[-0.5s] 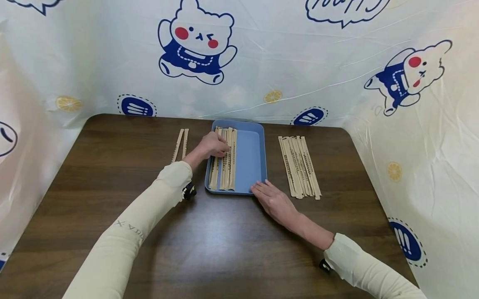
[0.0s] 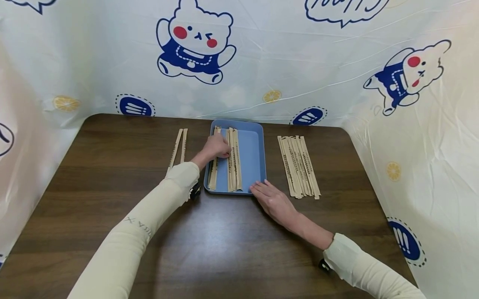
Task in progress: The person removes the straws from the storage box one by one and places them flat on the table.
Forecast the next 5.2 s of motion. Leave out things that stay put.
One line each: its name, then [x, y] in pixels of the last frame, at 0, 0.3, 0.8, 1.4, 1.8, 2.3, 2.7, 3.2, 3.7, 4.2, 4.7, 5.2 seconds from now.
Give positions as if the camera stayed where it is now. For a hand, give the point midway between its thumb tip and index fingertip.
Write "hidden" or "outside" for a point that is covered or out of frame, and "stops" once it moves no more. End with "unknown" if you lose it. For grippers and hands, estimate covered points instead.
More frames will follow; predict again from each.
paper-wrapped straw: [230, 159] [230, 160] [231, 160] [231, 160] [230, 160] [224, 154] [210, 151] [189, 158] [177, 161] stops
left hand: [217, 150] [218, 151] [221, 151] [223, 150] [221, 148] [219, 141] [204, 136] [183, 143] [171, 148] [172, 150] [192, 144] [216, 145]

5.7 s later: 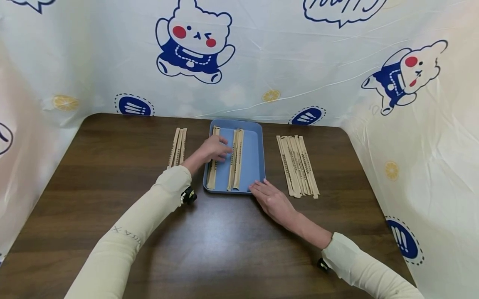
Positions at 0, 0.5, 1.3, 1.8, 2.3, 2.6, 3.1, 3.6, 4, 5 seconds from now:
paper-wrapped straw: [233, 160] [233, 160] [233, 160] [231, 161] [226, 157] [220, 154] [195, 153] [180, 156] [175, 156] [170, 160]
left hand: [223, 147] [222, 149] [223, 150] [221, 150] [221, 144] [214, 141] [190, 139] [173, 144] [169, 144] [164, 145]

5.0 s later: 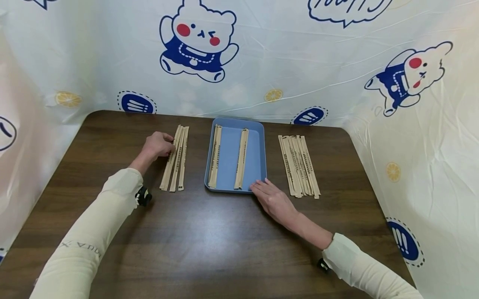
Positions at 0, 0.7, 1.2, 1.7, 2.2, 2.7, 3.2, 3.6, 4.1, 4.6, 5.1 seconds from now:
paper-wrapped straw: [240, 159] [240, 159] [240, 159] [240, 159] [240, 159] [240, 159] [241, 159] [240, 159] [239, 159] [234, 156] [225, 147]
left hand: [166, 144] [194, 138] [211, 139] [224, 144] [230, 147] [233, 149] [231, 152] [231, 154] [233, 151] [229, 146] [219, 140]

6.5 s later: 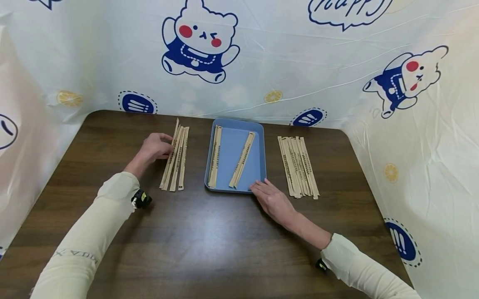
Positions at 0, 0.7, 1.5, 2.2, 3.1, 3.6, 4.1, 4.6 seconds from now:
left hand: [165, 145] [163, 145] [198, 138] [226, 145] [232, 150] [234, 156] [234, 155] [231, 154]

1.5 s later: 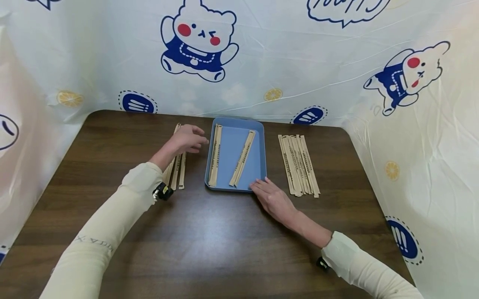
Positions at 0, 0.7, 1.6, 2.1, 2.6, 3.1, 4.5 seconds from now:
paper-wrapped straw: [241, 158] [241, 158] [241, 158] [241, 158] [241, 158] [241, 157] [215, 140]
left hand: [198, 137] [226, 144] [232, 149] [234, 155] [234, 154] [231, 152] [208, 133]

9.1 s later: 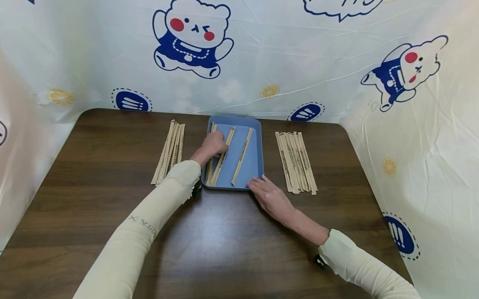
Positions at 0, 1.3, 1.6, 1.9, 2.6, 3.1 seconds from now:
paper-wrapped straw: [222, 156] [225, 153] [221, 150] [212, 145] [178, 149] [169, 154]
left hand: [214, 145] [221, 143] [218, 137] [208, 131] [173, 138] [165, 144]

